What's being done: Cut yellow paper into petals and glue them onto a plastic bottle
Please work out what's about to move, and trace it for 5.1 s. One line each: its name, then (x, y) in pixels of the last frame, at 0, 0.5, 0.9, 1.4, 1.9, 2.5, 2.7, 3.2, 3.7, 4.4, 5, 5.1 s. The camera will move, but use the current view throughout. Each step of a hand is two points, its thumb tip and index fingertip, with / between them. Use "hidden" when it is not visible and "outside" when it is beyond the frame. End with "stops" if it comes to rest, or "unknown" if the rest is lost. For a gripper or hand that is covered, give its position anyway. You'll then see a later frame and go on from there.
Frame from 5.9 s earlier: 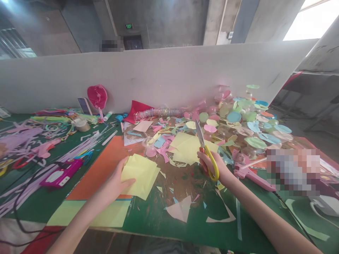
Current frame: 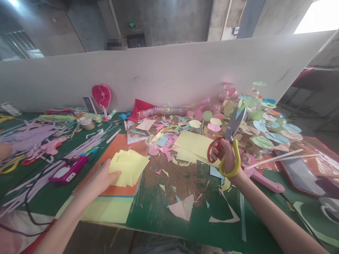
scissors with yellow and red handles: (229, 141) (228, 140) (227, 140) (226, 140) (226, 140) (230, 139) (232, 138) (238, 136) (236, 137) (230, 138) stops
stack of yellow paper squares: (128, 167) (122, 158) (125, 151) (128, 143) (126, 143) (119, 148) stops
bunch of yellow paper sheets: (193, 143) (193, 143) (193, 143) (193, 143) (193, 143) (193, 143) (193, 143) (195, 141) (192, 155) (189, 157) (193, 156) (193, 156)
left hand: (119, 171)/(115, 168) (116, 160)/(110, 154) unknown
right hand: (220, 137)/(216, 148) (218, 137)/(216, 148) (217, 137)/(215, 148) (216, 138)/(214, 149) (215, 138)/(214, 149) (219, 136)/(217, 147) (221, 136)/(218, 147) (230, 133)/(226, 145) (227, 133)/(223, 146) (220, 136)/(218, 147) stops

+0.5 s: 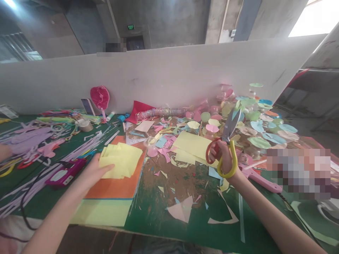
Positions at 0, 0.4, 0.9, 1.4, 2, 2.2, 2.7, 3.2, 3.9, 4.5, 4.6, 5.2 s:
scissors with yellow and red handles: (226, 141) (225, 141) (224, 141) (224, 141) (227, 139) (229, 139) (236, 137) (234, 137) (228, 139) (226, 140) (227, 140) (219, 143)
stack of yellow paper squares: (121, 160) (123, 153) (126, 144) (125, 144) (118, 150) stops
bunch of yellow paper sheets: (191, 145) (191, 145) (191, 145) (191, 145) (191, 145) (191, 145) (193, 142) (190, 157) (187, 158) (192, 157) (192, 157) (185, 154)
right hand: (216, 138)/(215, 149) (215, 138)/(214, 149) (214, 139)/(212, 150) (213, 139)/(213, 150) (217, 136)/(215, 148) (219, 136)/(216, 147) (228, 133)/(225, 146) (224, 134)/(222, 146) (218, 136)/(216, 148) (216, 137)/(215, 148) (216, 138)/(215, 148) (208, 142)/(212, 152)

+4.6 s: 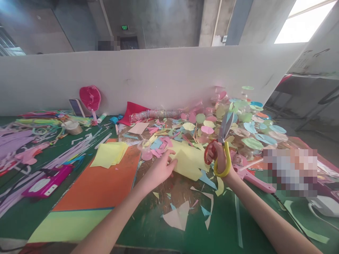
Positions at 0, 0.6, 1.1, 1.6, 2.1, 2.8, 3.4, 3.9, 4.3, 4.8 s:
scissors with yellow and red handles: (222, 142) (215, 145) (211, 146) (208, 147) (218, 145) (221, 143) (220, 143) (205, 152) (201, 152) (195, 159)
bunch of yellow paper sheets: (188, 160) (181, 157) (182, 154) (183, 153) (183, 151) (186, 152) (187, 152) (175, 130) (171, 129) (164, 129)
left hand: (176, 160)/(176, 155) (172, 156)/(168, 143) (169, 149)/(167, 141) (170, 148)/(171, 139) (162, 140)/(176, 143) (175, 149)/(180, 148) (179, 157)/(182, 153) (163, 144)/(163, 142) (161, 141)/(160, 139) (158, 141)/(161, 143)
right hand: (212, 140)/(211, 151) (204, 144)/(208, 154) (201, 148)/(202, 156) (196, 150)/(202, 154) (202, 146)/(209, 151) (206, 146)/(208, 149) (205, 146)/(208, 149) (199, 152)/(198, 167) (192, 157)/(202, 170) (189, 168)/(199, 171)

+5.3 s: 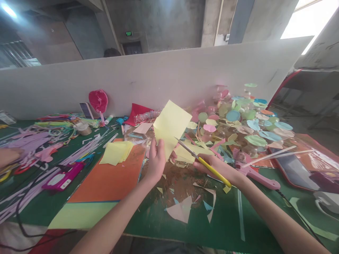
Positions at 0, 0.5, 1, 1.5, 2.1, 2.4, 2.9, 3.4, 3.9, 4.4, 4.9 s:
scissors with yellow and red handles: (197, 157) (197, 156) (197, 157) (197, 156) (197, 156) (196, 155) (197, 156) (197, 156) (201, 148) (206, 145) (242, 133)
bunch of yellow paper sheets: (171, 127) (177, 130) (180, 130) (184, 132) (191, 135) (188, 136) (192, 140) (188, 147) (184, 152) (181, 152) (195, 148)
left hand: (163, 139)/(166, 141) (170, 141)/(169, 147) (171, 142)/(171, 146) (174, 144)/(173, 148) (180, 147)/(180, 150) (180, 148)/(180, 150) (184, 151)/(182, 154) (184, 151)/(183, 154) (193, 164)/(186, 153) (182, 151)/(184, 151) (195, 146)/(192, 147)
right hand: (191, 167)/(202, 169) (192, 165)/(203, 169) (192, 164)/(205, 169) (193, 165)/(201, 170) (192, 164)/(202, 169) (191, 163)/(204, 171) (191, 161)/(203, 171) (191, 162)/(205, 176) (192, 156)/(201, 169) (196, 155)/(203, 165) (227, 136)/(229, 146)

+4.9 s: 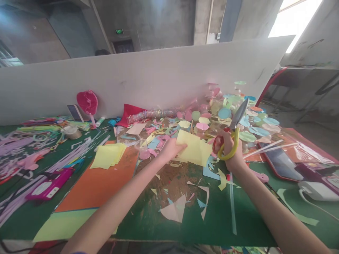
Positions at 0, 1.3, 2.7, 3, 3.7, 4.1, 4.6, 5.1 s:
scissors with yellow and red handles: (232, 131) (228, 132) (218, 134) stops
stack of yellow paper squares: (108, 155) (108, 155) (114, 154) (100, 153) (120, 176) (133, 190) stops
bunch of yellow paper sheets: (189, 147) (160, 161) (137, 207) stops
left hand: (188, 146)/(186, 147) (156, 158)/(153, 150) (117, 156)/(110, 155) (104, 154)/(102, 150) unknown
right hand: (219, 134)/(221, 144) (215, 135)/(217, 142) (208, 138)/(211, 146) (207, 140)/(211, 147) (207, 141)/(210, 152) stops

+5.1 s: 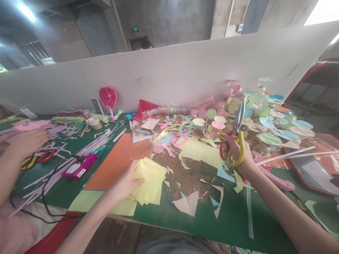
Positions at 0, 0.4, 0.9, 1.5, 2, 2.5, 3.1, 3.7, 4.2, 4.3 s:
scissors with yellow and red handles: (236, 133) (236, 133) (235, 135) (233, 135) (230, 135) (223, 140) (210, 146) (216, 143) (228, 135) (229, 134)
stack of yellow paper squares: (149, 179) (142, 173) (125, 141) (128, 140) stops
bunch of yellow paper sheets: (151, 195) (151, 185) hidden hidden hidden hidden hidden hidden hidden hidden
long yellow paper strip: (200, 151) (200, 151) (200, 151) (200, 151) (200, 151) (206, 154) (204, 149) (202, 144) (207, 137) (206, 137)
left hand: (142, 178)/(139, 165) (139, 171)/(135, 159) (120, 140)/(116, 132) (111, 136)/(112, 130) (193, 165)/(198, 166) (196, 156)/(197, 156) (195, 154)/(197, 155) (194, 148)/(204, 147) (203, 148)/(195, 131) (204, 146)/(203, 137)
right hand: (224, 139)/(227, 150) (223, 139)/(226, 151) (223, 138)/(225, 151) (221, 139)/(226, 150) (217, 135)/(222, 145) (213, 142)/(222, 147) (210, 151)/(213, 150) (206, 148)/(214, 149) (213, 140)/(218, 142) (212, 140)/(218, 141)

